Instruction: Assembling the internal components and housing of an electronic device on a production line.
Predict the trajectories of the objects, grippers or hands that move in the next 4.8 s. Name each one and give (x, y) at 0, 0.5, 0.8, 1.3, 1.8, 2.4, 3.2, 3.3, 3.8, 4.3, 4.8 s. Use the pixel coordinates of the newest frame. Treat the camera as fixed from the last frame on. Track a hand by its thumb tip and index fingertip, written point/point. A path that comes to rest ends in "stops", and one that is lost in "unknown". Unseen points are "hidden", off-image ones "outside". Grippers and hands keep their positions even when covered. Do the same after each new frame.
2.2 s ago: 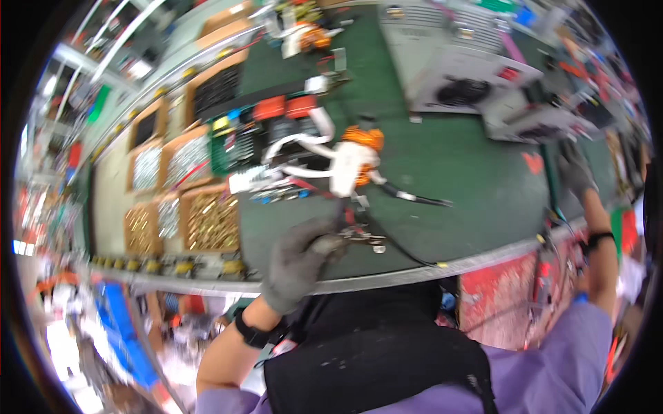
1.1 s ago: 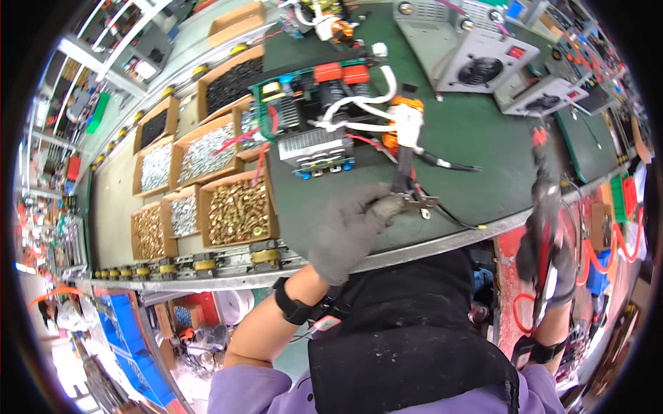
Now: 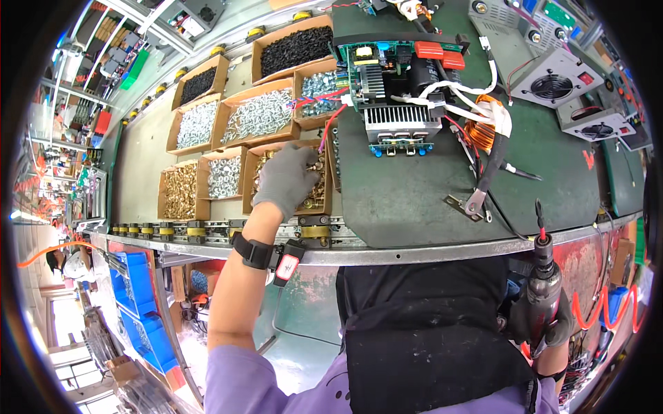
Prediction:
red and grey pneumatic screwdriver: (542, 290) (506, 303) (491, 302) (490, 304) (523, 306) (516, 306) (507, 271) (511, 264) (481, 261) (481, 258) (492, 262)
brass bolt: hidden (337, 179) (410, 213) (421, 226) (462, 214) (466, 211) (459, 187) (462, 182) (466, 185) (464, 189) (450, 192)
flat metal terminal strip: (462, 208) (462, 208) (462, 208) (462, 208) (461, 198) (486, 206) (473, 188) (477, 183) (476, 182) (475, 185) (465, 191)
left hand: (312, 170)/(310, 161) (330, 179)/(330, 168) (399, 206)/(408, 188) (432, 197)/(431, 219) (444, 200)/(441, 190) (453, 207)/(464, 193) (447, 203)/(448, 178) (450, 199)/(451, 169) (344, 181)/(341, 164) (240, 167)/(236, 161) (435, 182)/(434, 171)
right hand: (535, 341)/(515, 296) (490, 348)/(490, 290) (471, 345)/(473, 289) (468, 347)/(471, 293) (491, 355)/(498, 298) (479, 355)/(496, 305) (486, 307)/(485, 284) (496, 305)/(479, 284) (481, 301)/(484, 260) (481, 301)/(485, 257) (469, 312)/(476, 266)

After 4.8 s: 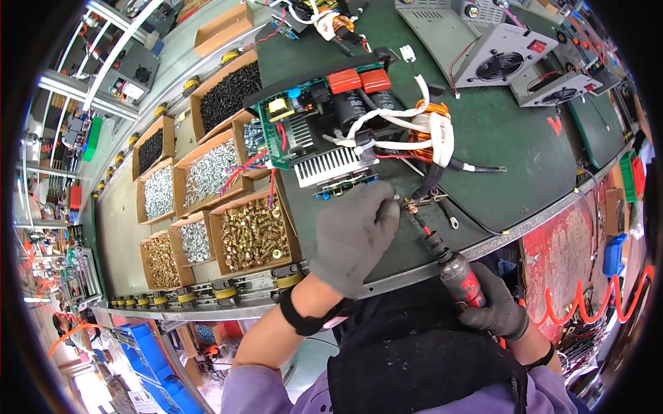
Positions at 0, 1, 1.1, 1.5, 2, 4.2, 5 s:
red and grey pneumatic screwdriver: (462, 282) (463, 296) (463, 296) (465, 291) (480, 276) stops
brass bolt: (412, 207) (423, 210) (423, 210) (423, 208) (441, 187) (431, 187) (432, 188)
flat metal terminal strip: (428, 201) (437, 208) (436, 208) (435, 209) (435, 193) (452, 170) (442, 179)
small silver nut: (397, 198) (412, 203) (412, 203) hidden hidden hidden hidden
left hand: (390, 209)/(387, 198) (414, 191)/(417, 189) (414, 191)/(419, 190) (408, 192)/(409, 179) (400, 177)/(398, 156) (412, 152)/(429, 162) (409, 177)/(424, 172)
right hand: (456, 321)/(456, 272) (454, 335)/(455, 310) (454, 335)/(454, 310) (461, 331)/(455, 301) (476, 312)/(470, 289) (467, 316)/(463, 286) (470, 316)/(466, 282)

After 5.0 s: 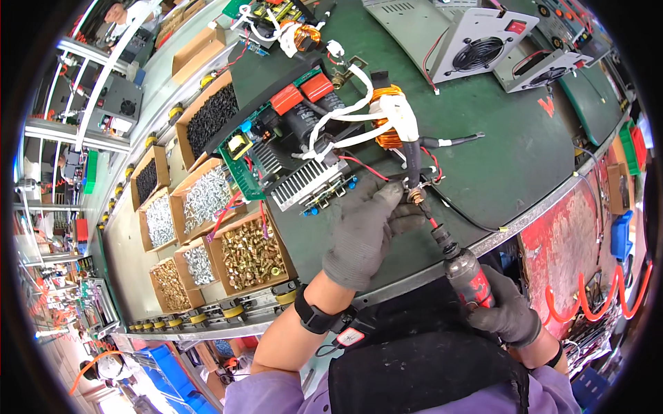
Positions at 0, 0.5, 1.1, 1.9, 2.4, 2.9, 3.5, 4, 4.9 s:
red and grey pneumatic screwdriver: (469, 282) (468, 278) (473, 275) (471, 276) (476, 283) (481, 292) (478, 296) (479, 288) (473, 289)
brass bolt: (416, 196) (426, 194) (435, 188) (429, 189) (425, 195) (424, 197) (420, 200) (420, 194) hidden
flat metal terminal strip: (427, 184) (435, 183) (443, 181) (436, 185) (440, 192) (439, 194) (438, 198) (439, 175) (436, 179)
left hand: (391, 187)/(408, 179) (402, 182)/(411, 183) (406, 185)/(409, 159) (409, 194)/(417, 178) (404, 198)/(417, 187) (406, 206)/(421, 190) (428, 176)/(425, 189) (418, 170)/(434, 175) (434, 172)/(427, 203)
right hand: (465, 322)/(462, 286) (459, 319)/(460, 274) (467, 315)/(468, 272) (465, 316)/(463, 271) (483, 317)/(462, 291) (486, 318)/(473, 321) (481, 324)/(466, 316) (476, 322)/(466, 310) (468, 320)/(456, 303)

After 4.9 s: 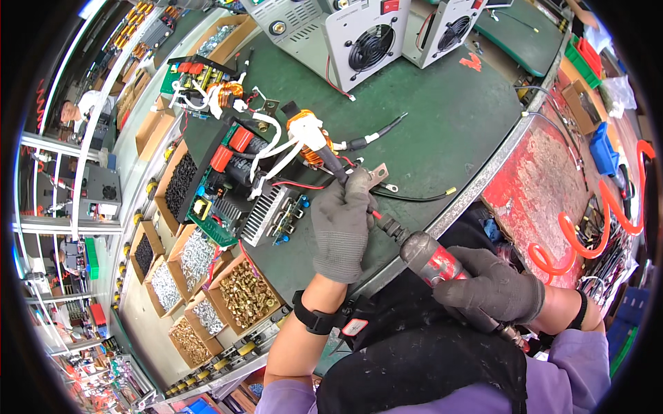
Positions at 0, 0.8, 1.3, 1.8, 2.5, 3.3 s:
red and grey pneumatic screwdriver: (436, 265) (440, 243) (443, 244) (560, 164) hidden hidden
circuit board assembly with black backing and copper coil: (240, 186) (240, 186) (240, 186) (240, 186) (240, 186) (173, 271)
grey metal housing with fan: (443, 31) (443, 31) (443, 31) (443, 31) (372, 45) (403, 85)
flat metal terminal strip: (374, 177) (379, 162) (382, 164) (379, 180) stops
green work pallet: (350, 119) (350, 119) (350, 119) (350, 119) (298, 155) (280, 192)
left hand: (364, 172)/(371, 201) (350, 167)/(376, 169) (359, 168)/(377, 169) (368, 245)/(346, 206) (321, 295)/(296, 266) (176, 263)/(157, 249)
right hand: (434, 297)/(429, 283) (440, 270)/(442, 272) (440, 277)/(442, 267) (556, 179)/(567, 159) (407, 40)/(406, 36) (437, 42)/(428, 16)

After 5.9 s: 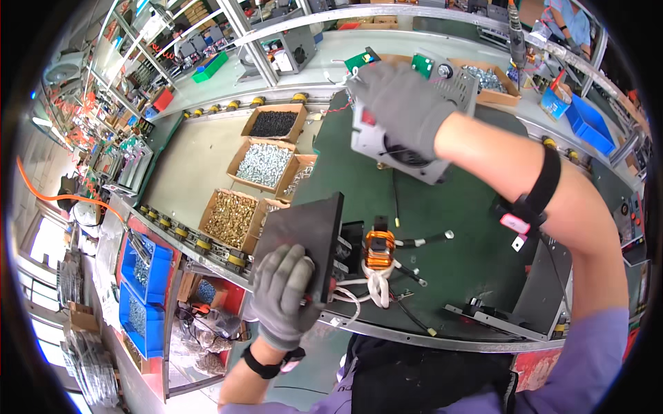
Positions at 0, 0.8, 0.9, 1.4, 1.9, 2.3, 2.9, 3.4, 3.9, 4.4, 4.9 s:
circuit board assembly with black backing and copper coil: (309, 246) (312, 259) (316, 261) (298, 231) (450, 237) (520, 235) (512, 226) (513, 234) (514, 231) (513, 224) (524, 219)
grey metal housing with fan: (539, 274) (539, 274) (539, 274) (539, 274) (560, 284) (562, 281) (548, 288) (559, 278) stops
grey metal housing with fan: (416, 122) (445, 137) stops
left hand: (328, 278)/(307, 252) (275, 239)/(300, 236) (281, 243)/(303, 240) (242, 242)/(256, 215) (410, 195)/(419, 178) (513, 194)/(513, 201) (500, 188)/(502, 193) (500, 193)/(498, 204) (498, 193)/(498, 204) (494, 191)/(496, 203) (503, 186)/(507, 199)
right hand: (386, 110)/(359, 87) (375, 255)/(372, 231) (384, 261)/(379, 232) (408, 215)/(406, 188) (510, 279)/(501, 261) (564, 299)/(585, 268) (547, 241)/(546, 232) (562, 211)/(559, 218) (593, 190)/(586, 182) (583, 193)/(578, 186) (565, 331)/(569, 310)

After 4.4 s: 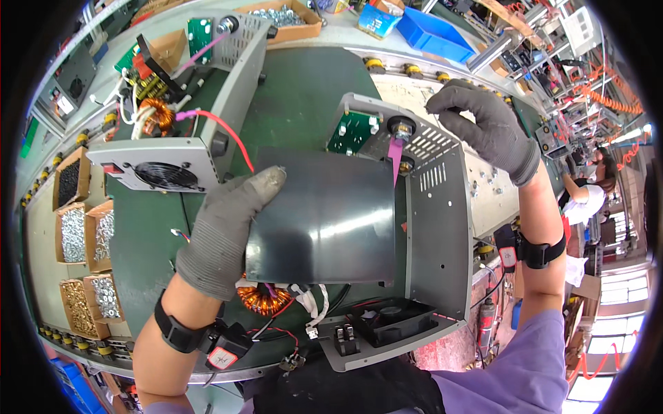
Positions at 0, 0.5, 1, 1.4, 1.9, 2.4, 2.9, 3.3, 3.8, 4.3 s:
red and grey pneumatic screwdriver: (486, 321) (486, 321) (486, 321) (486, 321) (486, 321) (486, 321) (486, 321) (486, 321) (491, 293) (495, 261)
circuit board assembly with black backing and copper coil: (321, 217) (331, 212) (317, 208) (325, 209) (325, 203) (355, 200) stops
grey metal housing with fan: (435, 233) (435, 233) (512, 218) (481, 176) (395, 144) (405, 219) (416, 233) stops
left hand: (275, 173)/(293, 183) (279, 166)/(307, 174) (254, 168)/(283, 173) (262, 172)/(281, 175) (254, 168)/(276, 172) (292, 144)/(307, 149) (118, 253)/(128, 247) (100, 261)/(106, 256) (99, 277)/(97, 275) (111, 232)/(111, 226)
right hand: (448, 117)/(436, 109) (475, 316)/(471, 290) (589, 210)/(573, 200) (456, 100)/(447, 100) (427, 133)/(402, 127) (411, 266)/(418, 211) (487, 291)/(497, 270) (475, 320)/(483, 309) (490, 308)/(488, 298) (498, 254)/(486, 252)

